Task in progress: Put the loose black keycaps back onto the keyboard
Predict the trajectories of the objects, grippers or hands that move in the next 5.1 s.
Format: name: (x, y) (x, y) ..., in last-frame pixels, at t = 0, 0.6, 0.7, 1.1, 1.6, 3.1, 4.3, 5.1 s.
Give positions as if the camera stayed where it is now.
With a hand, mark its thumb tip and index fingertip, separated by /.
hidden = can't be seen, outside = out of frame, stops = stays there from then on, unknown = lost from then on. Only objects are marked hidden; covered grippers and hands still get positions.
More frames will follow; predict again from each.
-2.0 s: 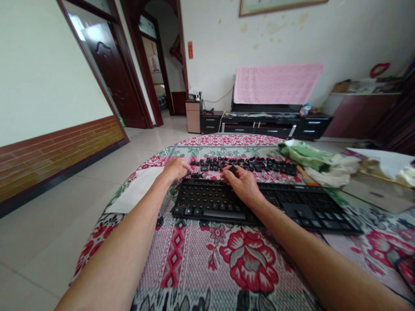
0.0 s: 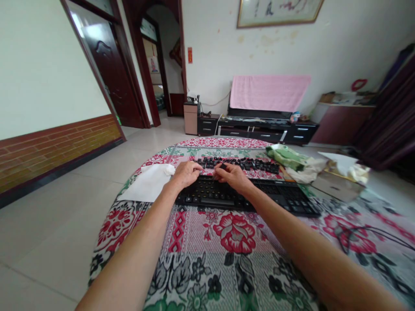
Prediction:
black wire keycap puller: (224, 167) (219, 180) (219, 180) (217, 182) (215, 182) (239, 168) (239, 169) (220, 182)
left hand: (198, 170)/(202, 170) (204, 177)/(208, 178) (204, 177)/(208, 178) (204, 177)/(208, 180) (204, 177)/(208, 180) (197, 168)/(200, 166) (205, 170)/(207, 167) (211, 179)/(215, 177)
right hand: (216, 169)/(215, 170) (214, 185)/(211, 186) (214, 185)/(211, 187) (213, 187)/(209, 190) (211, 187)/(209, 191) (232, 167)/(230, 171) (231, 167)/(229, 171) (217, 187)/(215, 192)

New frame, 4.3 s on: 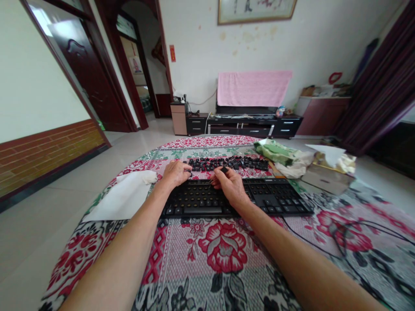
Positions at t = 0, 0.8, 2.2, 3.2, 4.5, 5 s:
black wire keycap puller: (224, 170) (203, 188) (228, 169) (228, 170) (212, 184) (220, 175)
black keycap: (191, 171) hidden (202, 186) hidden hidden hidden
black keycap: hidden hidden hidden (193, 169) (203, 181) (202, 180)
left hand: (190, 173)/(193, 170) (197, 183)/(201, 180) (201, 190)/(207, 192) (196, 172)/(197, 169) (202, 183)/(205, 182) (201, 182)/(204, 180)
right hand: (215, 169)/(214, 173) (200, 194)/(198, 200) (219, 168)/(219, 172) (220, 168)/(219, 172) (207, 192)/(204, 197) (212, 178)/(212, 181)

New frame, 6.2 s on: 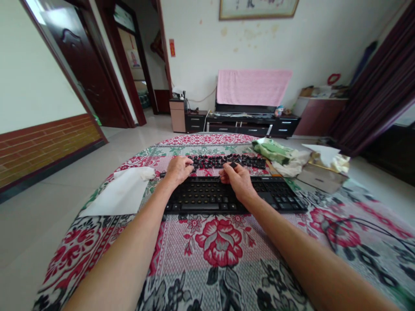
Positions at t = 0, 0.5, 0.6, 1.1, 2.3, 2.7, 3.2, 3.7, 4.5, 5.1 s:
black wire keycap puller: (233, 165) (232, 166) (232, 166) (231, 166) (230, 167) (226, 169) (237, 166) (236, 166) (235, 166) (222, 180)
black keycap: hidden (199, 168) (200, 168) (199, 168) (213, 182) (214, 184) (209, 185) hidden hidden hidden
black keycap: hidden hidden hidden hidden hidden hidden hidden (199, 170) (207, 171) (206, 177)
left hand: (192, 166)/(194, 164) (199, 170)/(200, 169) (198, 170)/(200, 170) (201, 170)/(202, 171) (210, 184)/(216, 183) (214, 187)/(213, 189) (206, 185)/(210, 188) (196, 167)/(197, 169) (207, 172)/(206, 172) (207, 177)/(208, 177)
right hand: (224, 164)/(224, 168) (223, 165)/(223, 169) (223, 165)/(223, 169) (222, 166)/(221, 171) (221, 168)/(220, 171) (218, 171)/(218, 174) (227, 164)/(228, 168) (227, 165)/(227, 169) (226, 165)/(225, 170) (217, 186)/(215, 191)

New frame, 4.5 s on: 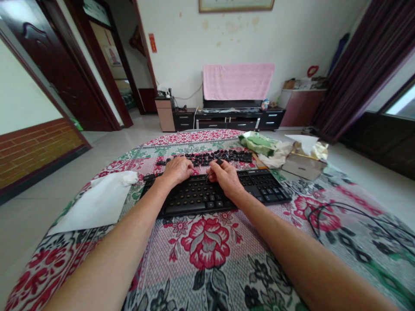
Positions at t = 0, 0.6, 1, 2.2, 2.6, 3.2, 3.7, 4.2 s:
black wire keycap puller: (219, 162) (206, 178) (211, 170) (222, 164) (222, 164) (221, 165) (220, 166) (218, 167)
black keycap: (193, 169) (192, 176) (192, 176) (202, 183) hidden hidden hidden hidden
black keycap: hidden hidden hidden hidden (188, 169) (196, 168) (196, 171) (195, 179)
left hand: (193, 171)/(193, 171) (193, 176)/(195, 176) (193, 176)/(195, 176) (198, 188)/(202, 190) (186, 173)/(189, 169) (196, 170)/(196, 166) (196, 172)/(197, 170) (195, 182)/(198, 180)
right hand: (210, 162)/(210, 167) (201, 185)/(200, 190) (205, 173)/(205, 177) (212, 164)/(213, 168) (212, 164)/(212, 171) (212, 165)/(211, 171) (211, 166)/(210, 172) (209, 167)/(209, 174)

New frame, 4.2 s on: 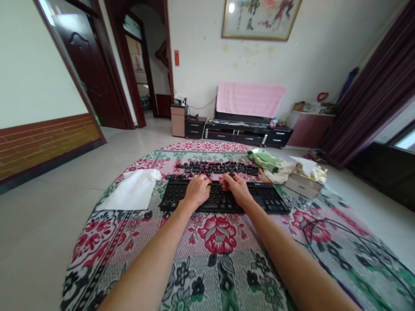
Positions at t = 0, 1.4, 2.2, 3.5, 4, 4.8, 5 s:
black wire keycap puller: (231, 175) (229, 173) (230, 174) (234, 175) (236, 174) (240, 173) (239, 173)
black keycap: (210, 183) hidden hidden (219, 185) (219, 189) hidden hidden
left hand: (210, 186)/(212, 185) (205, 183)/(208, 183) (205, 183)/(207, 183) (218, 187)/(222, 183) (218, 192)/(221, 192) (211, 175)/(213, 172) (212, 174)/(214, 173)
right hand: (224, 174)/(223, 181) (222, 172)/(221, 176) (223, 177)/(222, 181) (228, 175)/(226, 178) (230, 173)/(228, 178) stops

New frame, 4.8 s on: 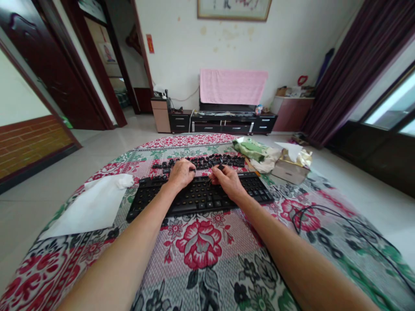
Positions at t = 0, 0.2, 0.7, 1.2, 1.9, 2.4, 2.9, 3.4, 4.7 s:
black wire keycap puller: (221, 168) (220, 167) (220, 167) (213, 175) (213, 172) (216, 170) (221, 168) (224, 166) (220, 169)
black keycap: (193, 170) (195, 169) (194, 170) (194, 179) (194, 180) (201, 184) (203, 186) hidden hidden
left hand: (192, 172)/(195, 169) (194, 171)/(196, 169) (193, 171)/(196, 169) (195, 182)/(197, 179) (195, 182)/(197, 179) (203, 188)/(206, 187) (205, 191)/(205, 191) (197, 174)/(196, 174) (201, 181)/(201, 176)
right hand: (212, 167)/(213, 173) (213, 167)/(212, 173) (212, 167)/(212, 172) (207, 180)/(207, 184) (207, 177)/(207, 182) (208, 172)/(208, 176) (213, 168)/(212, 173) (216, 165)/(215, 171) (213, 171)/(212, 175)

